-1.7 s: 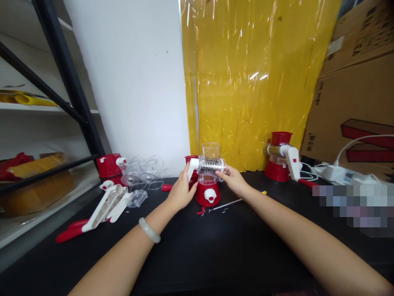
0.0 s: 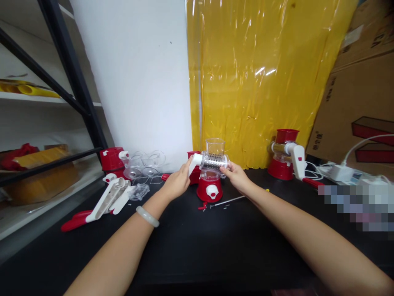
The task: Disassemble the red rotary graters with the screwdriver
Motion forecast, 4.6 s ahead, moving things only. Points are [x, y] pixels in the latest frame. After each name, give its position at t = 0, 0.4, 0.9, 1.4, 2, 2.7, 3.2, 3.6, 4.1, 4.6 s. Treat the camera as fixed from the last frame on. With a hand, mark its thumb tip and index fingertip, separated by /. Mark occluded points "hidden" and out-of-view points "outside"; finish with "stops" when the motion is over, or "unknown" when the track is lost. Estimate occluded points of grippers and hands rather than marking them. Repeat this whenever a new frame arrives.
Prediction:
white crank handle with red grip: [191, 168] [192, 167] [189, 175] [187, 177] [190, 175] [188, 178] [156, 167] [168, 198] [179, 204] [177, 206]
metal grater drum with white ends: [215, 161] [215, 161] [215, 159] [215, 161] [215, 160] [215, 162] [221, 159] [218, 158] [216, 162] [222, 165]
left hand: [188, 179]/[191, 157] [196, 170]/[196, 156] [200, 154]/[198, 160] [198, 154]/[198, 159] [195, 153]/[196, 159] [197, 154]/[197, 160] [155, 144]/[159, 150] [189, 170]/[179, 171] [197, 186]/[189, 185] [194, 189]/[188, 185]
right hand: [219, 168]/[219, 166] [219, 167]/[219, 167] [219, 168]/[219, 168] [220, 167]/[220, 168] [219, 168]/[221, 168] [220, 168]/[223, 169] [228, 163]/[227, 162] [224, 165]/[224, 164] [220, 168]/[221, 166] [233, 159]/[231, 165]

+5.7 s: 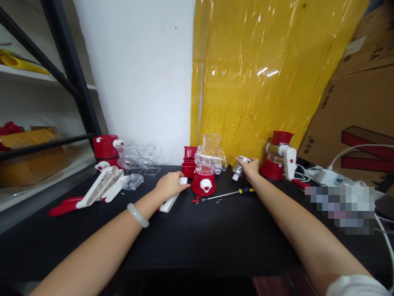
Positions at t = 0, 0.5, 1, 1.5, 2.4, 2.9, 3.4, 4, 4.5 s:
metal grater drum with white ends: [240, 168] [228, 164] stops
left hand: [188, 185]/[184, 179] [189, 185]/[185, 179] [189, 184]/[184, 179] [201, 186]/[197, 170] stops
right hand: [236, 158]/[248, 158] [221, 157]/[230, 155] [223, 155]/[229, 154] [225, 114]/[224, 117] [202, 144]/[209, 130] [203, 145]/[209, 129] [204, 147]/[207, 130] [209, 146]/[211, 129] [212, 145]/[211, 136]

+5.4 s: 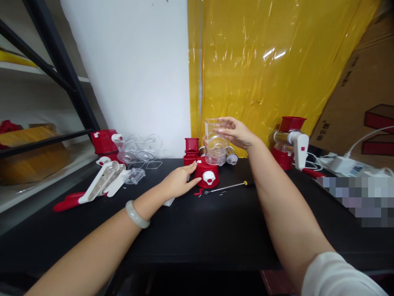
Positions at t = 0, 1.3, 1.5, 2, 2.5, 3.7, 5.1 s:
clear plastic grater housing: [216, 141] [230, 166] [232, 166] [234, 167] stops
red grater base with white knob: [207, 175] [207, 174] [207, 174] [208, 174] [207, 174] [207, 174] [94, 143]
left hand: [200, 179]/[200, 162] [200, 179]/[200, 162] [201, 180]/[200, 163] [200, 179]/[200, 163] [201, 180]/[200, 163] [201, 179]/[200, 163] [99, 137]/[78, 117]
right hand: [218, 133]/[219, 122] [228, 154]/[224, 143] [230, 155]/[227, 143] [227, 155]/[232, 148] [230, 154]/[237, 151] [225, 160]/[234, 152] [227, 160]/[238, 153]

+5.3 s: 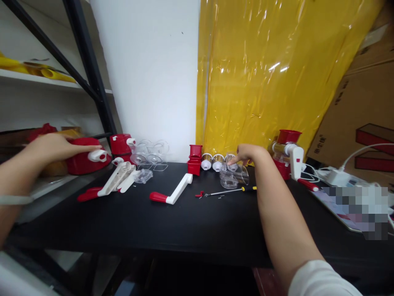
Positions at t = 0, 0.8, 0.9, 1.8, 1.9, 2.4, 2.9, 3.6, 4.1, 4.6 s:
white crank handle with red grip: [176, 192] [176, 192] [176, 192] [176, 192] [176, 192] [186, 185] [188, 172] [187, 170] [185, 165] [182, 166]
red grater base with white knob: [87, 157] [98, 173] [99, 174] [103, 174] stops
black and yellow screwdriver: [236, 190] [236, 190] [236, 190] [236, 190] [236, 190] [236, 190] [236, 190] [237, 189] [236, 187] [233, 171]
left hand: [100, 144]/[75, 148] [114, 160]/[91, 169] [115, 162]/[92, 170] [164, 162]/[150, 162] [188, 176]/[173, 179] [190, 186]/[181, 186] [193, 177]/[185, 177] [191, 173]/[187, 175] [190, 170]/[185, 173] [188, 170]/[184, 171]
right hand: [226, 166]/[237, 160] [226, 165]/[237, 161] [226, 165]/[237, 161] [226, 166]/[236, 159] [226, 166]/[236, 159] [226, 165]/[238, 158] [232, 147]/[237, 138] [245, 187]/[248, 185] [250, 188]/[250, 184] [245, 176]/[248, 172]

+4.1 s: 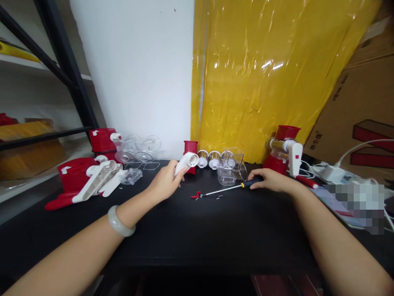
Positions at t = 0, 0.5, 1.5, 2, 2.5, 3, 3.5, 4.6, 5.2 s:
white crank handle with red grip: [182, 166] [179, 167] [183, 174] [191, 185] [183, 170] [180, 167] [181, 168] [180, 170] [181, 173]
black and yellow screwdriver: [236, 187] [233, 170] [229, 179] [231, 180] [234, 167] [230, 167] stops
left hand: [186, 170]/[180, 173] [183, 170]/[179, 171] [188, 182]/[187, 171] [194, 192]/[196, 183] [189, 174]/[185, 170] [185, 171]/[182, 167] [186, 171]/[183, 166] [187, 172]/[183, 170] [187, 173]/[182, 174]
right hand: [251, 188]/[249, 183] [246, 175]/[248, 170] [245, 182]/[245, 177] [244, 182]/[246, 178] [248, 174]/[251, 169] [244, 173]/[248, 170] [245, 173]/[247, 170] [256, 156]/[251, 171] [248, 166]/[251, 165]

